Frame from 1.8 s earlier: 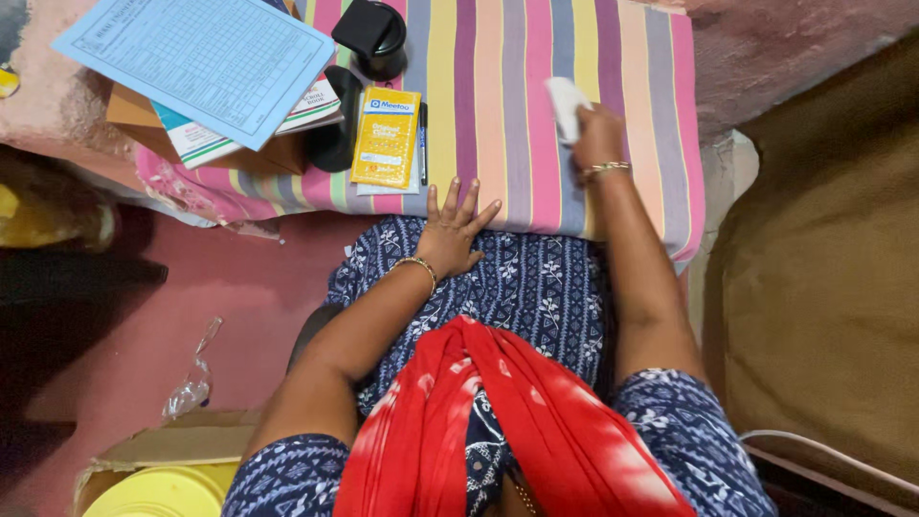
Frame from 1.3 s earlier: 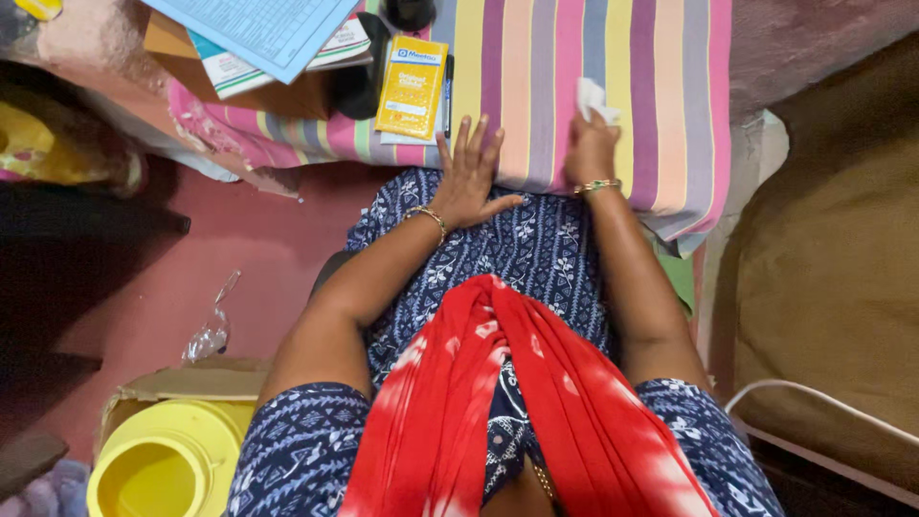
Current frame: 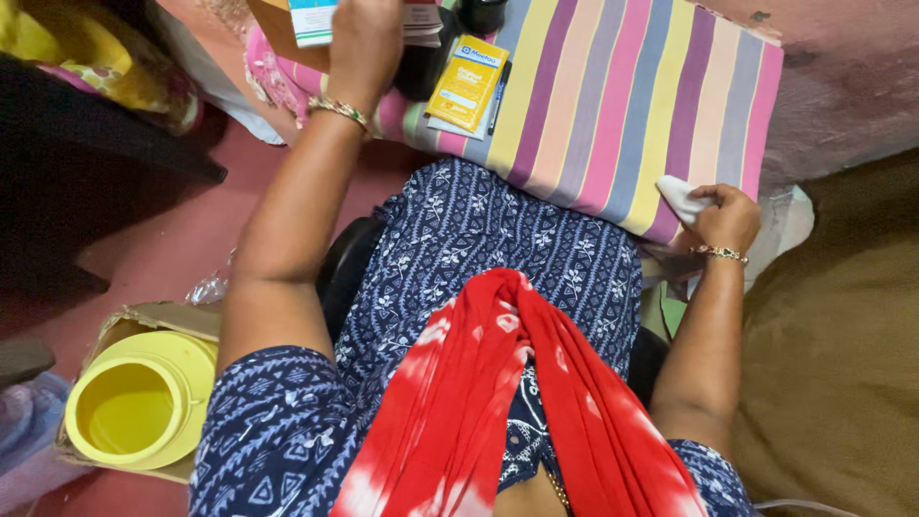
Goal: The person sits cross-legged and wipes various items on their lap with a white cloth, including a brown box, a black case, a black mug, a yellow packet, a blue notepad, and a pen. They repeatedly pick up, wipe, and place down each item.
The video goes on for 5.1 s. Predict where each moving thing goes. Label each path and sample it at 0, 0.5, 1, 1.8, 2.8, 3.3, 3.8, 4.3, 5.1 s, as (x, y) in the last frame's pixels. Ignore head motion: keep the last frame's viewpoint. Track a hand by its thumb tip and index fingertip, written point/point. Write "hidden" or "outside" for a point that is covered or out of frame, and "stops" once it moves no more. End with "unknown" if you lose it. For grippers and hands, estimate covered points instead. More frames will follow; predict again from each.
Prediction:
white cloth: (679, 198) (670, 195) (666, 192) (575, 251) (751, 270) (746, 274) (712, 263) (668, 226) (753, 265)
blue printed notepad: hidden (563, 129) (566, 136) (566, 136) (579, 131) (579, 130) (579, 124) (637, 104) (731, 177)
notebooks with colorful cover: (359, 14) (359, 14) outside (495, 24) (720, 167) (724, 163) (723, 153) stops
right hand: (709, 208)/(700, 191) (697, 211)/(681, 198) (661, 196)/(683, 202) (585, 204)/(558, 189) (761, 237)/(759, 242) (754, 243)/(749, 253) (693, 220)/(692, 232) (680, 171)/(668, 166) (762, 235)/(762, 234)

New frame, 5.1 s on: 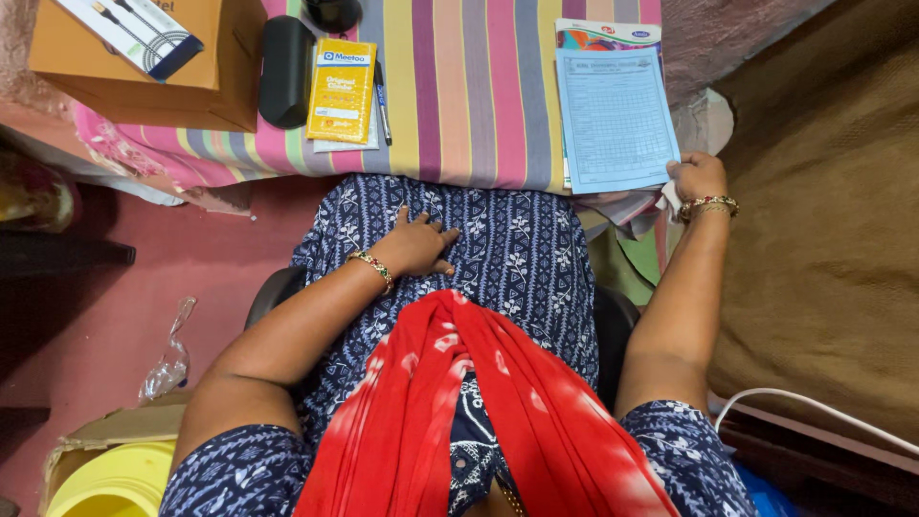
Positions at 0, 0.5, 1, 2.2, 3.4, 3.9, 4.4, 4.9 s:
white cloth: (669, 194) (657, 190) (654, 190) (478, 169) (474, 111) (468, 168) (425, 187) (464, 187)
blue printed notepad: (617, 119) (606, 117) (589, 127) stops
white cable box: (136, 29) (136, 29) (136, 29) (213, 61) (448, 152) (450, 200) (416, 195) (441, 225)
left hand: (450, 275)/(456, 231) (448, 275)/(453, 231) (447, 275)/(450, 233) (260, 67)/(195, 51) (451, 204)/(415, 147) (444, 172)/(454, 164) (417, 171)/(438, 164) (466, 233)/(478, 199)
right hand: (668, 164)/(668, 162) (663, 163)/(664, 164) (667, 163)/(674, 169) (480, 174)/(476, 150) (475, 111)/(483, 83) (469, 169)/(471, 141) (429, 197)/(437, 158) (471, 184)/(464, 179)

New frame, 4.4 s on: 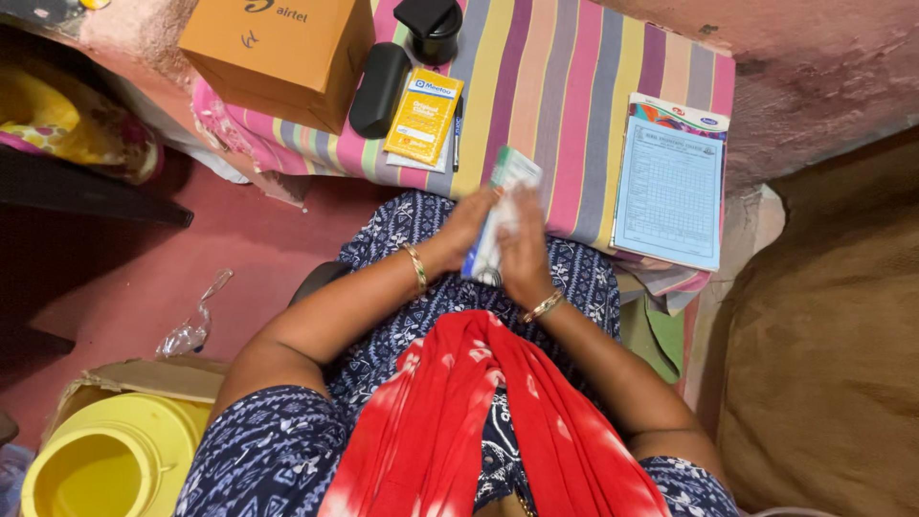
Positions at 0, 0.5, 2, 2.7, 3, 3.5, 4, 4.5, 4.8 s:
white cloth: (507, 210) (553, 218) (590, 209) hidden hidden hidden hidden hidden hidden
white cable box: (498, 215) (520, 248) (531, 264) (501, 184) (495, 187) (511, 182) (603, 156) (608, 137) (613, 119)
left hand: (500, 194)/(518, 191) (538, 260)/(554, 232) (542, 234)/(562, 233) (505, 166)/(467, 119) (503, 170)/(469, 124) (496, 158)/(467, 134) (506, 171)/(506, 166) stops
right hand: (508, 220)/(524, 186) (562, 216)/(553, 211) (577, 196)/(580, 187) (513, 257)/(524, 203) (513, 255)/(516, 205) (534, 235)/(529, 210) (597, 212)/(601, 192) (608, 184)/(604, 174) (615, 162)/(612, 162)

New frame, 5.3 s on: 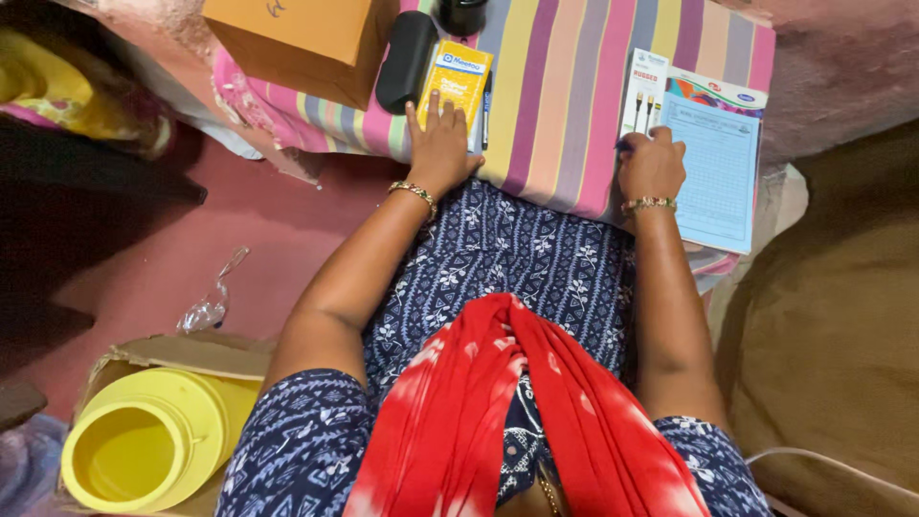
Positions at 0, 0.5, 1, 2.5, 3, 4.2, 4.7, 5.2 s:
white cloth: hidden (620, 193) (558, 119) (629, 153) (591, 105) (543, 259) stops
yellow packet: (455, 86) (485, 78) (551, 139) (564, 149) (560, 144) (585, 86) (606, 84) (597, 85)
left hand: (480, 162)/(459, 106) (488, 137)/(487, 121) (526, 226)/(532, 185) (539, 169)/(520, 146) (517, 193)/(528, 162) (574, 138)/(574, 117) (586, 136)/(589, 116) (583, 139)/(588, 105)
right hand: (627, 155)/(627, 143) (641, 149)/(646, 147) (530, 153)/(544, 123) (621, 155)/(647, 137) (570, 127)/(585, 101) (550, 263)/(539, 268) (551, 261)/(541, 267) (546, 258)/(537, 265)

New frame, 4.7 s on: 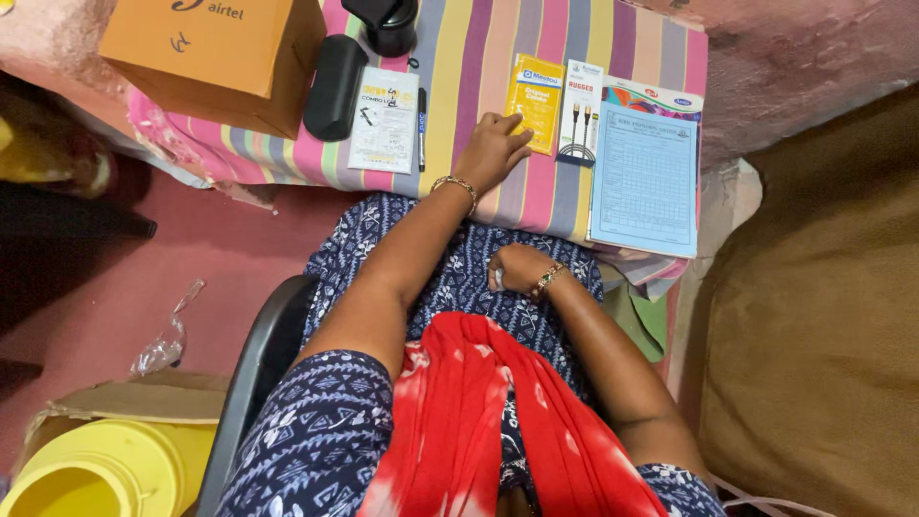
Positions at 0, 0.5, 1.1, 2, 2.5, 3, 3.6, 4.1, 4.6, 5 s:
white cloth: (497, 277) (496, 274) (505, 270) (506, 263) (504, 262) (510, 254) (539, 259) (625, 217) (623, 227) (526, 179)
black and blue pen: (422, 128) (422, 128) (421, 129) (468, 191) (496, 228) (482, 199) (492, 185) (641, 158) (636, 164) (636, 164)
white printed packet: (383, 119) (383, 119) (383, 119) (383, 119) (383, 119) (383, 119) (383, 119) (421, 137) (431, 144) (437, 151)
left hand: (528, 153)/(530, 132) (525, 157)/(527, 123) (419, 151)/(420, 134) (500, 232)/(497, 217) (469, 194)/(471, 182) (449, 175)/(455, 163) (455, 169)/(453, 146) (463, 231)/(436, 164) (459, 249)/(456, 181) (428, 213)/(403, 144)
right hand: (505, 280)/(495, 287) (500, 276)/(492, 284) (513, 267)/(494, 270) (510, 212)/(496, 242) (503, 220)/(493, 249) (506, 221)/(504, 244) (531, 221)/(533, 214) (641, 188)/(654, 194) (637, 195)/(664, 203) (530, 166)/(542, 166)

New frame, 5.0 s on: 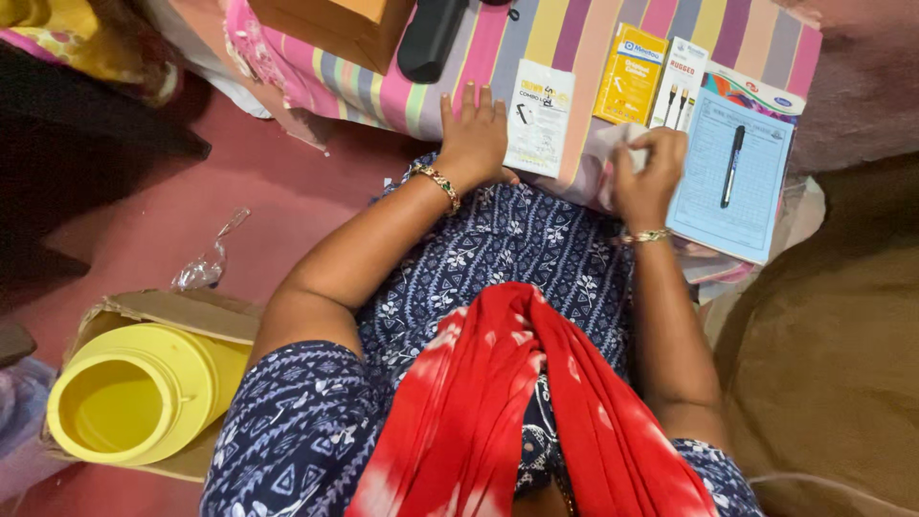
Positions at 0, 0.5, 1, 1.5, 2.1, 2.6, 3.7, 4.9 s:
white cloth: (620, 161) (571, 126) (524, 93) (582, 171) (571, 137) (562, 110) (584, 202) (610, 153)
white printed packet: (538, 118) (520, 115) (526, 106) (551, 120) (546, 140) (551, 137) (542, 139) (613, 68)
left hand: (513, 182)/(498, 107) (504, 151)/(501, 108) (492, 156)/(499, 108) (482, 138)/(492, 94) (488, 176)/(519, 123) (484, 170)/(521, 121) (502, 114)/(516, 104) (468, 105)/(425, 37)
right hand: (627, 148)/(641, 149) (514, 95)/(532, 61) (497, 145)/(502, 104) (584, 136)/(587, 127) (563, 118)/(575, 97) (536, 147)/(550, 116) (596, 181)/(598, 164) (626, 131)/(629, 116)

